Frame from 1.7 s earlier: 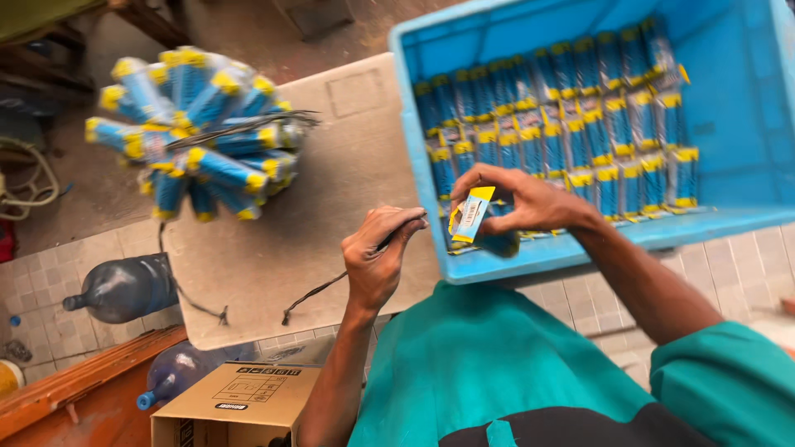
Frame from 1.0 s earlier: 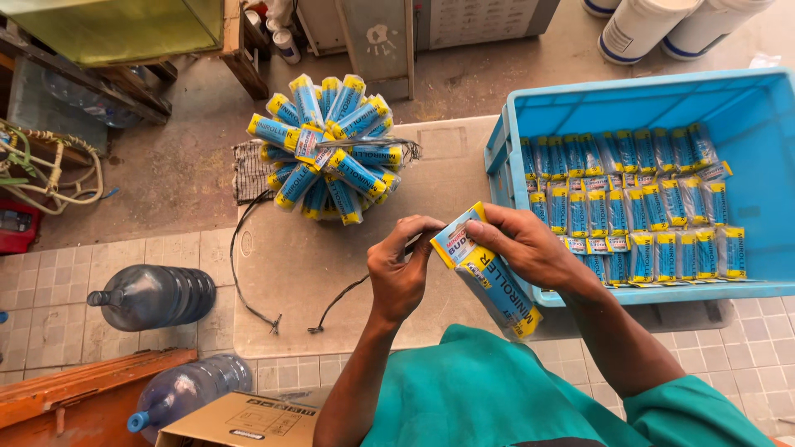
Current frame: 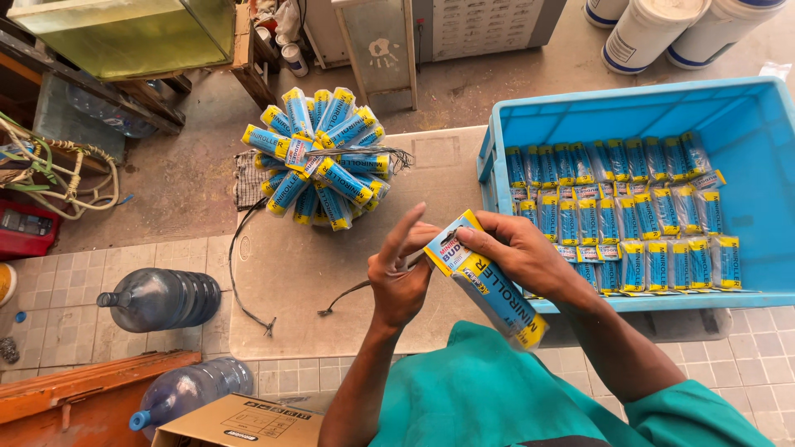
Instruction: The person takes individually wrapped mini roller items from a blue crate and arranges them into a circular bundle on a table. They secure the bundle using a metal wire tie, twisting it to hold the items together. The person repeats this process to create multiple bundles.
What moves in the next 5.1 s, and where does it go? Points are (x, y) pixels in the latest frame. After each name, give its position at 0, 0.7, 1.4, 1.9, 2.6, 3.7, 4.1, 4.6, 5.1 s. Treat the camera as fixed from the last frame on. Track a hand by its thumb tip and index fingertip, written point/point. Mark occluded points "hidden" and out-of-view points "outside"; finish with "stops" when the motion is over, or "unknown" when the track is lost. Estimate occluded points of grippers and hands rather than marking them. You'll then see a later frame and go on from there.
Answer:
dark tie cord: (353, 289) (360, 310) (430, 265) (440, 309) (432, 290) (408, 234) (427, 249) (520, 211) (543, 241)
wrapped blue and yellow mini roller: (489, 283) (478, 287) (428, 275) (422, 286) (422, 305) (427, 317) stops
left hand: (441, 242)/(427, 210) (439, 266)/(447, 248) (423, 267)/(425, 262) (416, 278)/(421, 270) (415, 276)/(422, 271) (401, 242)/(435, 219) (424, 231)/(435, 234) (590, 236)/(598, 240) (640, 258)/(644, 262)
right hand: (459, 232)/(458, 256) (455, 238)/(451, 239) (438, 267)/(434, 269) (474, 333)/(464, 332) (424, 300)/(438, 286) (419, 223)/(420, 216) (431, 229)/(423, 219) (621, 223)/(619, 205) (614, 290)/(610, 295)

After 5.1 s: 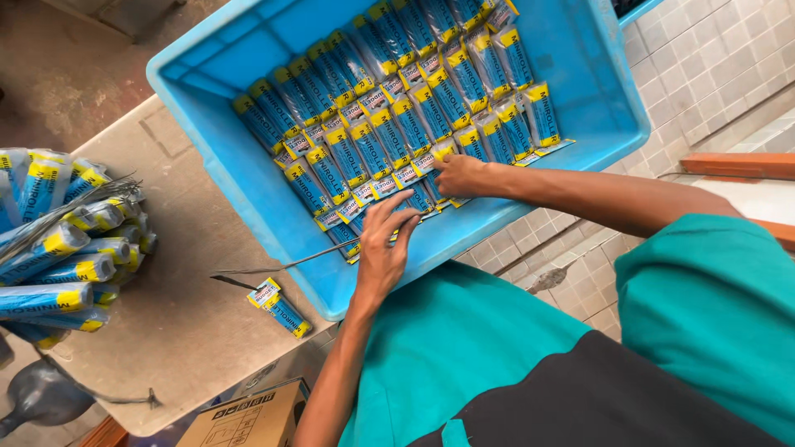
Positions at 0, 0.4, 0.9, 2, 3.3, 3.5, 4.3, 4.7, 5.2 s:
dark tie cord: (298, 262) (292, 263) (118, 373) outside outside outside outside (193, 410) outside
wrapped blue and yellow mini roller: (447, 159) (435, 192) (285, 305) outside outside outside (200, 337) (240, 288) (269, 264)
left hand: (415, 216)/(422, 217) (395, 203)/(401, 200) (195, 329)/(195, 322) outside outside outside (200, 359)/(178, 355) (227, 298)/(220, 288) (265, 297)/(252, 278)
right hand: (452, 184)/(451, 190) (434, 179)/(427, 180) (299, 312)/(260, 266) outside outside outside outside outside outside

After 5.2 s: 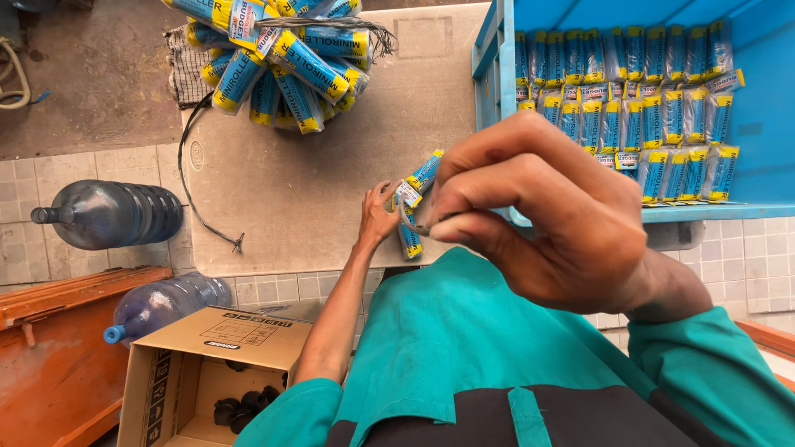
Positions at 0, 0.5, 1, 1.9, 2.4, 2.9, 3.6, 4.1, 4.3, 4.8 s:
dark tie cord: (411, 221) (397, 233) (398, 222) (413, 157) (662, 128) (561, 149) (559, 136) (431, 86) (391, 83) (358, 83)
wrapped blue and yellow mini roller: (420, 178) (421, 176) (398, 108) stops
wrapped blue and yellow mini roller: (652, 175) (652, 175) (652, 175) (652, 175) (652, 175) (652, 175) (646, 172) (558, 161) (499, 170) (472, 158)
left hand: (400, 203)/(401, 180) (408, 201)/(406, 190) (430, 161)/(435, 151) (435, 127)/(438, 115) (659, 138)/(668, 129) (677, 156)/(677, 157) (664, 127)/(669, 126) (523, 126)/(527, 115) (467, 149)/(466, 135) (399, 130)/(400, 118)
right hand: (448, 231)/(438, 204) (420, 246)/(413, 220) (436, 119)/(442, 107) (437, 104)/(436, 84) (700, 85)/(706, 73) (629, 184)/(622, 190) (631, 172)/(638, 170) (553, 120)/(545, 117) (481, 120)/(476, 112) (465, 123)/(438, 99)

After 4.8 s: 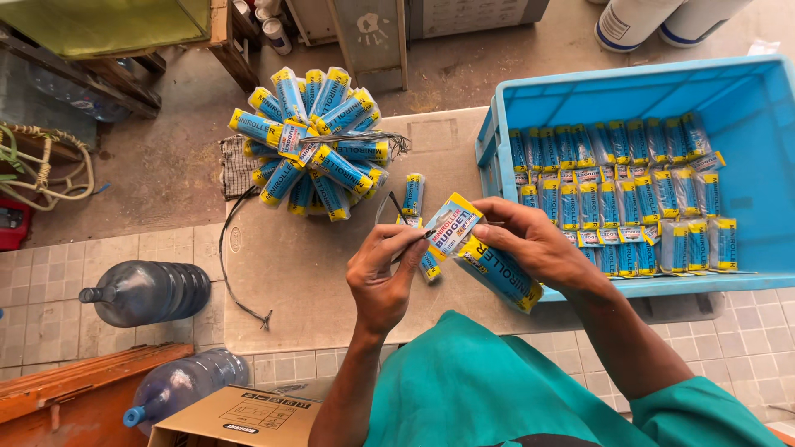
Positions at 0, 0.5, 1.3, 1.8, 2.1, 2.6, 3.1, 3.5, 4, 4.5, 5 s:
dark tie cord: (393, 207) (411, 202) (412, 200) (414, 201) (416, 204) (419, 202) (418, 204) (508, 240) (456, 286) (462, 276) (468, 279)
wrapped blue and yellow mini roller: (486, 255) (510, 246) (512, 257) (512, 261) (514, 264) (494, 250) (498, 253) (488, 264) (423, 257) (406, 262) (410, 252)
left hand: (425, 240)/(425, 232) (451, 232)/(452, 224) (471, 228)/(475, 224) (472, 232)/(477, 231) (475, 234)/(478, 233) (481, 238)/(487, 241) (485, 241)/(492, 243) (462, 262)/(459, 246) (416, 257)/(418, 246) (383, 272)/(388, 245) (414, 263)/(400, 241)
right hand: (477, 230)/(454, 211) (507, 212)/(490, 208) (501, 219)/(483, 226) (499, 222)/(484, 230) (497, 225)/(488, 235) (501, 240)/(484, 215) (490, 232)/(489, 228) (563, 232)/(560, 222) (563, 307)/(571, 338) (518, 278)/(512, 268) (518, 305)/(511, 294)

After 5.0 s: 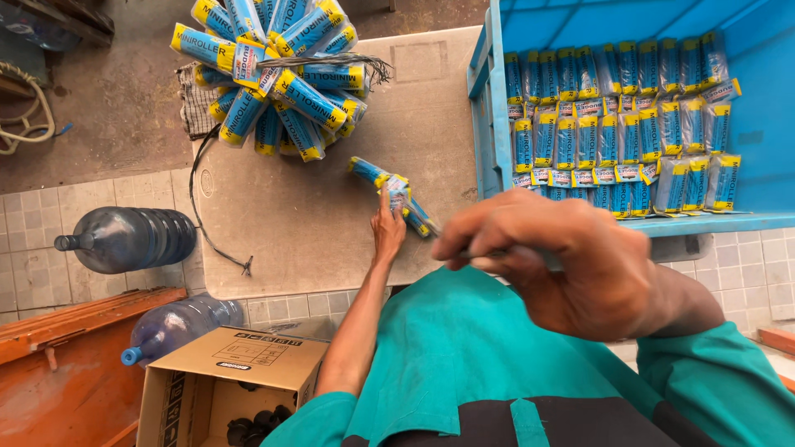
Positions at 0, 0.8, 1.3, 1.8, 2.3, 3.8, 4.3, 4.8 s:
dark tie cord: (432, 228) (440, 218) (450, 201) (442, 215) (524, 113) (500, 90) (324, 181) (326, 171)
wrapped blue and yellow mini roller: (395, 194) (392, 217) (391, 232) (391, 232) (391, 232) (391, 232) hidden hidden
wrapped blue and yellow mini roller: (671, 185) (671, 185) (671, 185) (671, 185) (671, 185) (738, 115) (483, 167) (492, 168)
left hand: (399, 205)/(384, 181) (418, 216)/(418, 193) (463, 202)/(460, 183) (483, 190)/(498, 163) (554, 182)/(558, 181) (600, 128)/(610, 122) (422, 188)/(435, 171) (441, 192)/(452, 179)
right hand: (493, 260)/(486, 247) (525, 250)/(515, 251) (515, 176)/(517, 164) (484, 174)/(495, 151) (615, 156)/(625, 146) (658, 174)/(652, 119) (498, 210)/(466, 171) (501, 212)/(468, 168)

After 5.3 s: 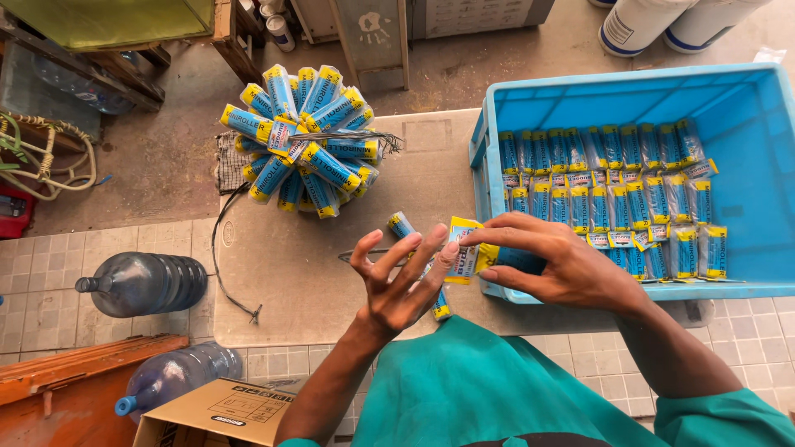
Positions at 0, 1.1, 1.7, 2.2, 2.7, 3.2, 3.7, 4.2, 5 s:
dark tie cord: (347, 257) (455, 252) (474, 268) (449, 304) (424, 285) (431, 258) (430, 246) (605, 236) (537, 238)
wrapped blue and yellow mini roller: (491, 255) (448, 263) (440, 245) (434, 235) (439, 224) (439, 224) (439, 224) (439, 224) hidden
left hand: (440, 259)/(458, 254) (453, 258)/(474, 257) (440, 254)/(453, 254) (425, 282)/(435, 261) (429, 282)/(442, 266) (424, 281)/(447, 275) (439, 250)/(440, 236) (608, 245)/(615, 239) (634, 263)/(641, 258)
right hand: (488, 275)/(460, 236) (472, 241)/(461, 236) (490, 262)/(488, 250) (508, 323)/(509, 332) (468, 292)/(465, 278) (446, 253)/(447, 239) (441, 253)/(438, 238) (615, 239)/(616, 231) (650, 282)/(641, 287)

